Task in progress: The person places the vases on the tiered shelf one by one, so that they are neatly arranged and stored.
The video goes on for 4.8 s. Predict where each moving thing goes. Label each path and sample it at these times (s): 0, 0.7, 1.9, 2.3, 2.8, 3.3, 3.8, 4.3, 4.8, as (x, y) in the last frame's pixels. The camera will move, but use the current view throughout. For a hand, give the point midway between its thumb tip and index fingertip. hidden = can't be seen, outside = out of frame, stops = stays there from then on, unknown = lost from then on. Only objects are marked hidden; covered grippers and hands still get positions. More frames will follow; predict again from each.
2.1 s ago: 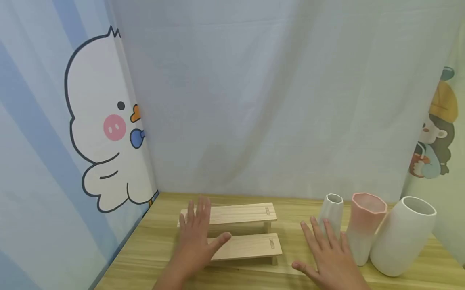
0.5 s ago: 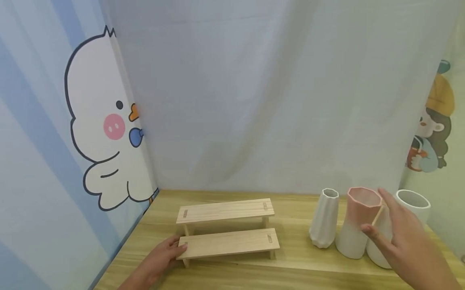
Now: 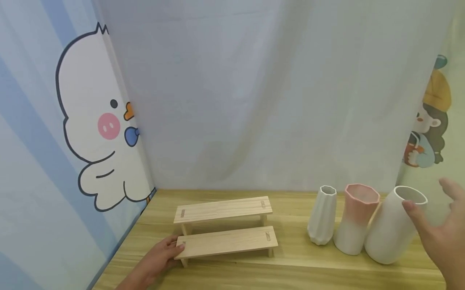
large smooth white vase: (394, 226) (394, 226) (392, 225) (392, 225) (395, 227) (404, 228) (409, 230) (404, 235) (388, 239)
right hand: (411, 186) (403, 189) (389, 191) (392, 191) (393, 192) (402, 188) (404, 189) (397, 192) (379, 195)

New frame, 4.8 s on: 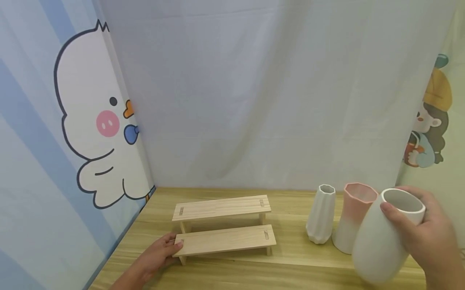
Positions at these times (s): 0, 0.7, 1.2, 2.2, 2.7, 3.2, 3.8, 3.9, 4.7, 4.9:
large smooth white vase: (384, 238) (356, 242) (338, 244) (311, 249) (295, 250) (280, 248) (265, 246) (263, 245) (254, 239) (252, 239)
right hand: (378, 195) (346, 197) (331, 204) (303, 214) (285, 214) (269, 213) (254, 210) (252, 209) (242, 204) (240, 204)

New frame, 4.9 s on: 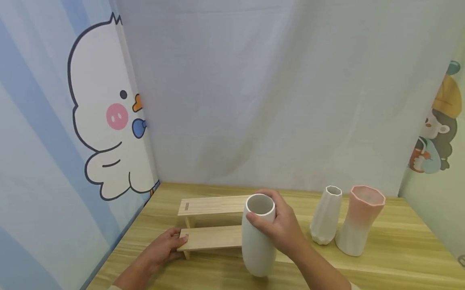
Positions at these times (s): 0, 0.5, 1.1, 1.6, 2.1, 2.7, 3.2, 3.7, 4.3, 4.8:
large smooth white vase: (259, 236) (253, 235) (246, 232) (240, 229) (237, 225) (234, 219) (231, 214) (226, 210) (222, 208) (220, 207)
right hand: (248, 201) (242, 199) (234, 197) (229, 193) (226, 190) (223, 183) (220, 179) (215, 176) (211, 174) (209, 174)

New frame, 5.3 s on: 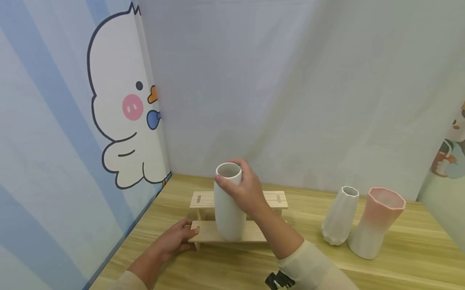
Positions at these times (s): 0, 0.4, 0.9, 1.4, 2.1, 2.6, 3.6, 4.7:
large smooth white vase: (230, 202) (228, 202) (225, 202) (219, 203) (212, 203) stops
right hand: (219, 169) (217, 168) (214, 169) (206, 169) (199, 169) stops

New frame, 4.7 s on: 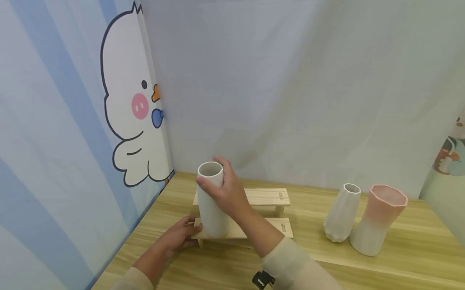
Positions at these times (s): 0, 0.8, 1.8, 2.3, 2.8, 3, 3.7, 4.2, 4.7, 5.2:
right hand: (207, 167) (225, 170) (253, 180) (266, 185) (282, 188) (291, 188) (321, 186) (348, 183) (376, 181) (402, 179)

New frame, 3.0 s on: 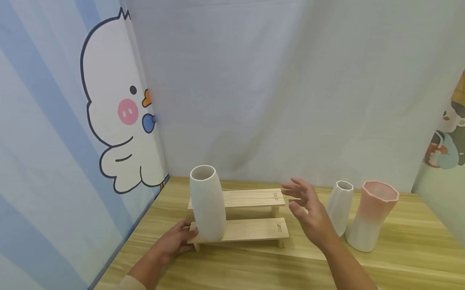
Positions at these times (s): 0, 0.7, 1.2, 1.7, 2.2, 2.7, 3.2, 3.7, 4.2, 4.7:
right hand: (284, 187) (314, 184) (340, 181) (367, 177) (393, 175) (397, 176) (377, 180) (372, 182) (370, 182) (364, 185)

